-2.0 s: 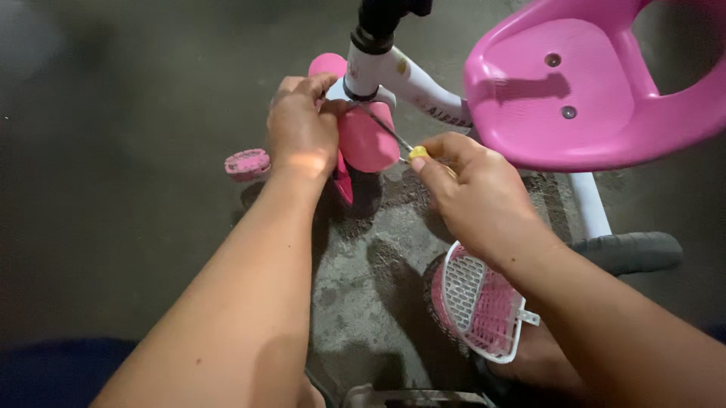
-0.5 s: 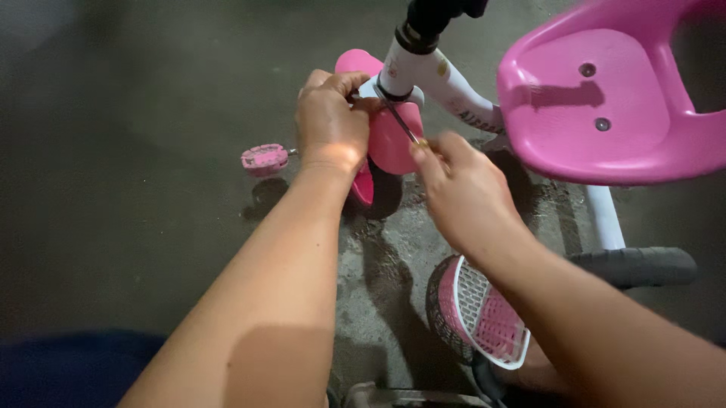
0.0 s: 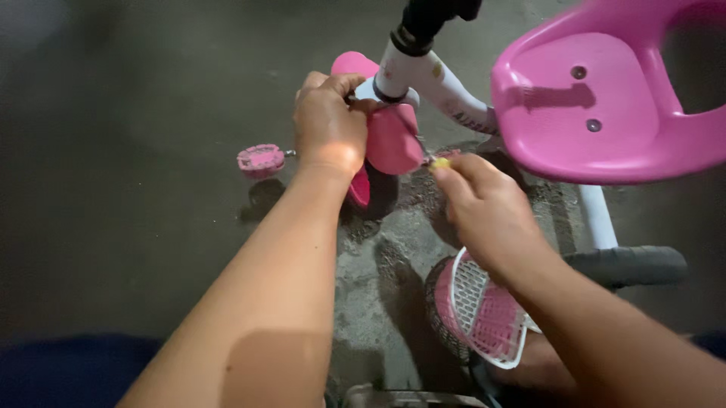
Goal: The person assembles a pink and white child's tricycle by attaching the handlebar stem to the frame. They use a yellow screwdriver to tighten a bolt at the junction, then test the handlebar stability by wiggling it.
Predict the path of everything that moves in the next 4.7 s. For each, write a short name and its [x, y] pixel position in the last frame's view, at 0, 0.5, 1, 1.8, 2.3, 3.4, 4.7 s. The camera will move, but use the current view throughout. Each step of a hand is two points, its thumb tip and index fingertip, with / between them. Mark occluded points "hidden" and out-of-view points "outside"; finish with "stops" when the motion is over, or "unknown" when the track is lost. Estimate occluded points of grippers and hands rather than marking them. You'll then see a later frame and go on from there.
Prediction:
pink and white tricycle: [440, 85] [442, 97] [450, 92] [463, 83] [461, 87] [436, 83] [434, 75]
yellow screwdriver: [438, 163] [502, 163] [486, 148] outside outside outside outside
left hand: [368, 106]/[362, 85] outside unknown
right hand: [438, 167]/[438, 168] [481, 168]/[479, 185] [467, 160]/[469, 183] outside outside outside outside

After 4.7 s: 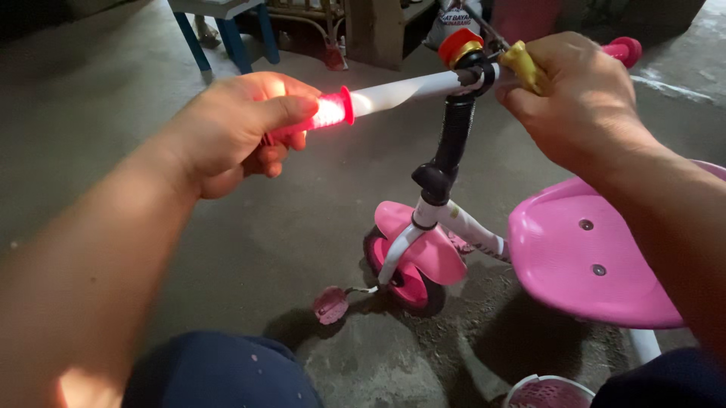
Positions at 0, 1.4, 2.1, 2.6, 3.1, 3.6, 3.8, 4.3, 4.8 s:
pink and white tricycle: [463, 224] [460, 222] [454, 222] [478, 216] [540, 197] [552, 210] [547, 212] [511, 222] [461, 248]
yellow screwdriver: [516, 57] [481, 231] [479, 239] [499, 215] [572, 196] [584, 207] [578, 209] [540, 216] [485, 239]
left hand: [311, 99]/[318, 105] [384, 254]/[370, 234] [399, 273]/[387, 260] [417, 271]/[412, 256] [479, 265]/[467, 256] [499, 276]/[473, 282] [501, 281]/[474, 299] [464, 279]/[455, 306] [425, 297]/[426, 325]
right hand: [501, 90]/[518, 70] [459, 250]/[468, 228] [459, 256]/[472, 227] [473, 232]/[481, 221] [536, 219]/[547, 209] [551, 228]/[563, 223] [546, 231]/[554, 224] [512, 240]/[521, 229] [469, 265]/[478, 243]

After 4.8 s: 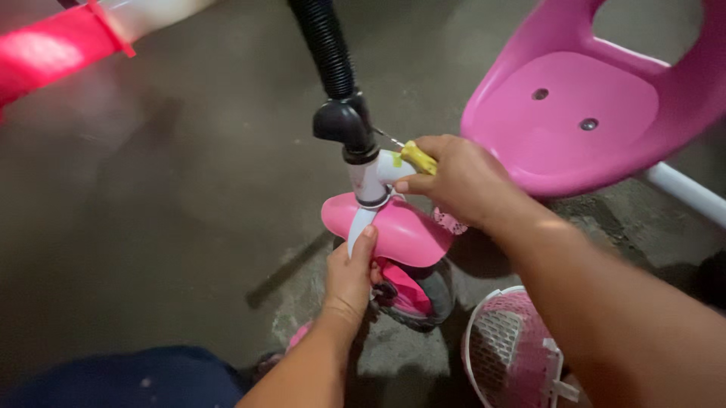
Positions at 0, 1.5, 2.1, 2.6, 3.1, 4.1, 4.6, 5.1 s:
pink and white tricycle: [392, 168] [390, 174] [412, 173] [424, 174] [398, 179] [406, 182] [429, 175] [419, 171]
yellow screwdriver: [411, 152] [407, 152] [461, 135] [466, 145] [418, 118] [432, 119] [416, 47] [358, 39]
left hand: [369, 227]/[380, 253] [326, 52]/[346, 90] [344, 53]/[370, 97] [347, 66]/[375, 101] [344, 56]/[373, 92] [381, 112]/[385, 112] [387, 115]/[383, 107] [381, 116]/[379, 109]
right hand: [397, 186]/[407, 157] [397, 191]/[412, 167] [431, 164]/[440, 156] [443, 170]/[444, 180] [391, 122]/[404, 135] [403, 132]/[414, 141] [384, 82]/[396, 78] [333, 88]/[350, 75]

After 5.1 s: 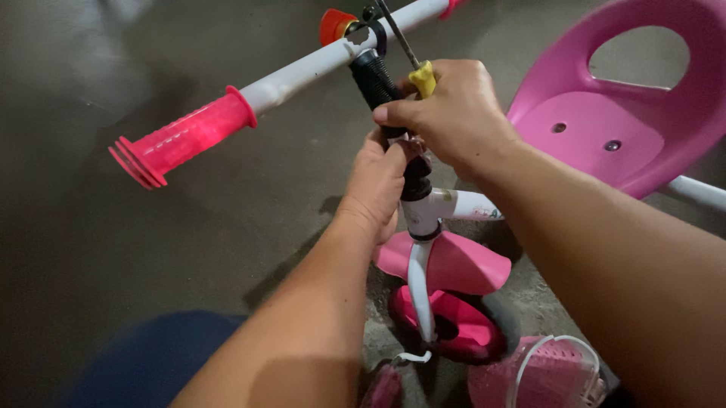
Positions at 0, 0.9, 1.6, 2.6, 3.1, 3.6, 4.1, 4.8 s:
pink and white tricycle: [445, 204] [464, 209] [455, 207] [440, 209] [438, 203] [439, 203] [425, 210] [427, 220]
yellow screwdriver: [422, 76] hidden [527, 381] stops
left hand: [415, 142]/[413, 133] [414, 142]/[415, 131] [410, 142]/[415, 133] [399, 121]/[408, 113] [398, 56]/[400, 93] [406, 85]/[403, 109] [402, 87]/[401, 109] [409, 90]/[398, 113]
right hand: [381, 112]/[396, 99] outside [509, 212]/[512, 217] [387, 117]/[391, 91] [394, 137]/[408, 98] [401, 124]/[418, 103] [398, 173]/[404, 142] [387, 170]/[438, 133]

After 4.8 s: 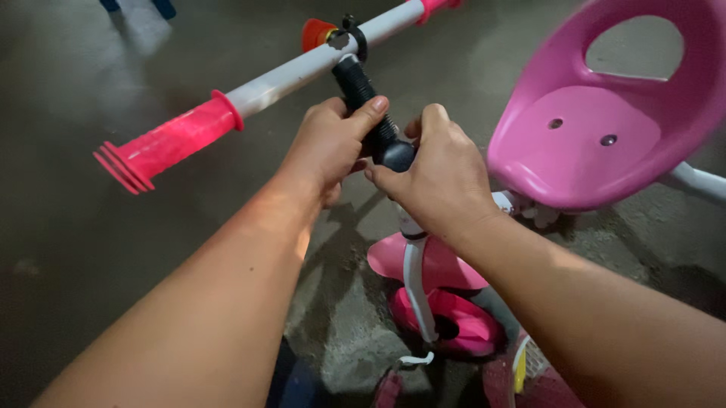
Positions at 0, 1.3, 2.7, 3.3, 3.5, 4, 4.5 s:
pink and white tricycle: [417, 218] [430, 203] [429, 208] [437, 205] [435, 206] [425, 210] [424, 217]
left hand: [384, 94]/[379, 117] [385, 93]/[385, 105] [389, 124]/[381, 118] stops
right hand: [373, 172]/[419, 131] [406, 161]/[416, 123] [404, 165]/[412, 135] [416, 176]/[415, 158] [411, 172]/[409, 160] [403, 174]/[412, 148] [381, 171]/[403, 147]

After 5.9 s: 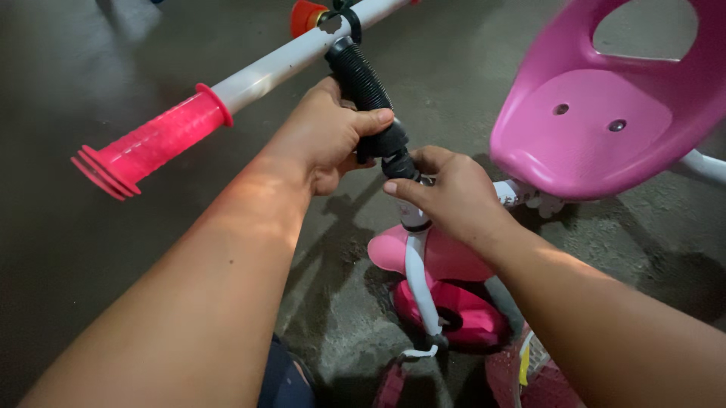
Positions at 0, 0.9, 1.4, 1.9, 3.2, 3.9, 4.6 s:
pink and white tricycle: [420, 211] [422, 205] [420, 208] [412, 211] [412, 210] [433, 187] [440, 186]
left hand: [389, 112]/[375, 97] [388, 112]/[375, 98] [388, 115]/[373, 101] [389, 115]/[372, 97] [394, 116]/[377, 96] [395, 113]/[381, 95] [397, 124]/[391, 91]
right hand: [388, 188]/[405, 167] [391, 171]/[390, 162] [386, 174]/[391, 151] [375, 175]/[400, 168] [381, 172]/[392, 165] [374, 73]/[377, 22] [376, 24]/outside

